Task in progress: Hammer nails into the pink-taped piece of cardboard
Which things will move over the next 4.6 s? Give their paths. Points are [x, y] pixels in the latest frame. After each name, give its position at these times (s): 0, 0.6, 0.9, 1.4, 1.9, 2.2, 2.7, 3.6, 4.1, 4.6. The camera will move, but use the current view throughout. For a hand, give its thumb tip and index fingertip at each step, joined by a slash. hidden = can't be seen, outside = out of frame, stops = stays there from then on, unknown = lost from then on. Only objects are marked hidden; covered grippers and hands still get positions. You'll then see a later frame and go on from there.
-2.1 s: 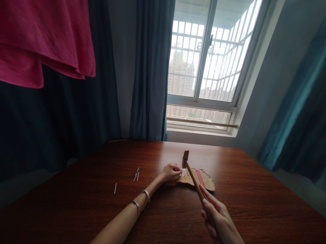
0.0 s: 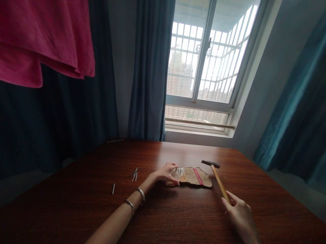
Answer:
wooden-handled hammer: [220, 184] [223, 187] [224, 186] [224, 187] [227, 193] stops
steel nail: [113, 189] [113, 189] [113, 189] [113, 189] [113, 189] [113, 189] [113, 189] [114, 190] [115, 191] [140, 187]
left hand: [177, 186]/[179, 169] [177, 188]/[180, 168] [176, 188]/[180, 168] [177, 188]/[180, 168] [177, 188]/[179, 168] [178, 189]/[180, 169] [177, 173]/[177, 164] [117, 187]/[114, 188] [117, 186]/[114, 186] [118, 186]/[116, 185]
right hand: [224, 198]/[225, 192] [229, 201]/[229, 196] [230, 200]/[230, 195] [232, 203]/[231, 197] [194, 176]/[189, 173] stops

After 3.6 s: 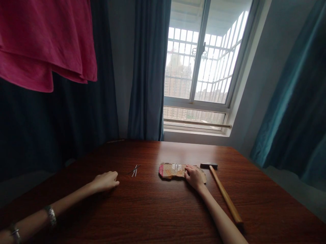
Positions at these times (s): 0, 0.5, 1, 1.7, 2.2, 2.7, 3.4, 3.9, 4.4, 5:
steel nail: [115, 184] [116, 185] [139, 180] [174, 174] [178, 167] [183, 167] [178, 167] stops
left hand: [118, 181]/[115, 182] [117, 180]/[114, 181] [118, 181]/[117, 179] [174, 172]/[173, 175] [178, 168]/[178, 170] [167, 158]/[168, 157] [170, 159]/[173, 156] [170, 159]/[173, 157] [174, 166]/[178, 161] [180, 167]/[180, 167]
right hand: [187, 172]/[184, 169] [187, 171]/[184, 169] [187, 171]/[184, 169] [176, 173]/[174, 172] [178, 171]/[176, 168] [185, 164]/[183, 165] [179, 165]/[178, 166] [179, 165]/[178, 167] [179, 167]/[177, 168] [180, 168]/[178, 170]

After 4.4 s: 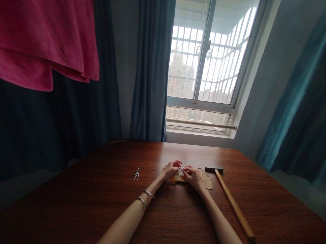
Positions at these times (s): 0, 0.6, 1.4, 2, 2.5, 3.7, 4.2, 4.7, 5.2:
wooden-handled hammer: [227, 194] [227, 194] [227, 194] [226, 191] [220, 186] [198, 184] [199, 183] [199, 185] [198, 182]
left hand: [178, 169]/[182, 164] [184, 171]/[184, 170] [183, 171]/[183, 171] stops

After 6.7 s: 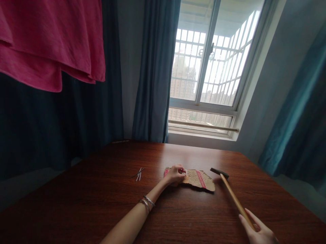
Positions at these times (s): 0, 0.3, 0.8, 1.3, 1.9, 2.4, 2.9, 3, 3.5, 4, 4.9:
wooden-handled hammer: [232, 195] [236, 197] [237, 197] [238, 200] stops
steel nail: hidden hidden hidden hidden [138, 178] [138, 178] [136, 181] [136, 177] [165, 163] [185, 174] [190, 171]
left hand: [184, 176]/[185, 174] [184, 176]/[185, 174] [186, 174]/[186, 167] [179, 160]/[180, 160] [177, 159]/[179, 159] [141, 169]/[139, 169] [133, 177]/[134, 177] [132, 176]/[133, 177] [164, 166]/[163, 167] [186, 175]/[185, 177] [184, 162]/[185, 162]
right hand: [243, 215]/[246, 213] [248, 217]/[250, 215] [249, 222]/[251, 219] [202, 179]/[199, 174] [193, 177]/[190, 174] [194, 177]/[191, 175] [194, 177]/[191, 175] [194, 177]/[191, 175] [194, 175]/[191, 171] [188, 174]/[184, 172] [192, 169]/[189, 170]

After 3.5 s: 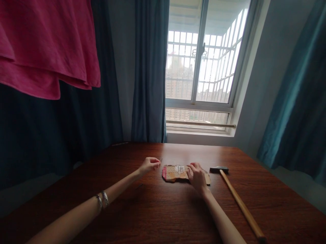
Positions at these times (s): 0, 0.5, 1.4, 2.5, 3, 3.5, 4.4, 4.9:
wooden-handled hammer: [233, 192] [233, 192] [233, 192] [233, 192] [233, 192] [233, 192] [227, 183] [201, 177]
steel nail: [161, 161] [180, 169] [186, 167] [183, 169] stops
left hand: [161, 163]/[160, 165] [182, 171]/[181, 172] [180, 159]/[182, 159] [182, 167]/[182, 162] [185, 168]/[184, 168] stops
right hand: [189, 169]/[187, 167] [183, 169]/[180, 168] [187, 165]/[186, 166] [185, 170]/[183, 171] [186, 171]/[183, 171] [197, 170]/[196, 161] [231, 197]/[232, 189] [211, 194]/[208, 185]

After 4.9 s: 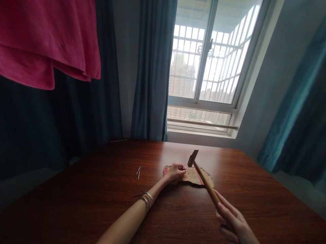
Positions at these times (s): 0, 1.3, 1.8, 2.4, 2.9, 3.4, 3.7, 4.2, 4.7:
wooden-handled hammer: [205, 182] [201, 183] [200, 184] [209, 182] [239, 191] [237, 193] [237, 194] [240, 199] [240, 199]
right hand: [219, 204]/[213, 191] [214, 204]/[209, 193] [213, 204]/[208, 192] [222, 203]/[218, 192] [246, 208]/[245, 200] [246, 211]/[248, 206] [247, 213]/[247, 208] [212, 179]/[209, 175] [196, 174]/[192, 172]

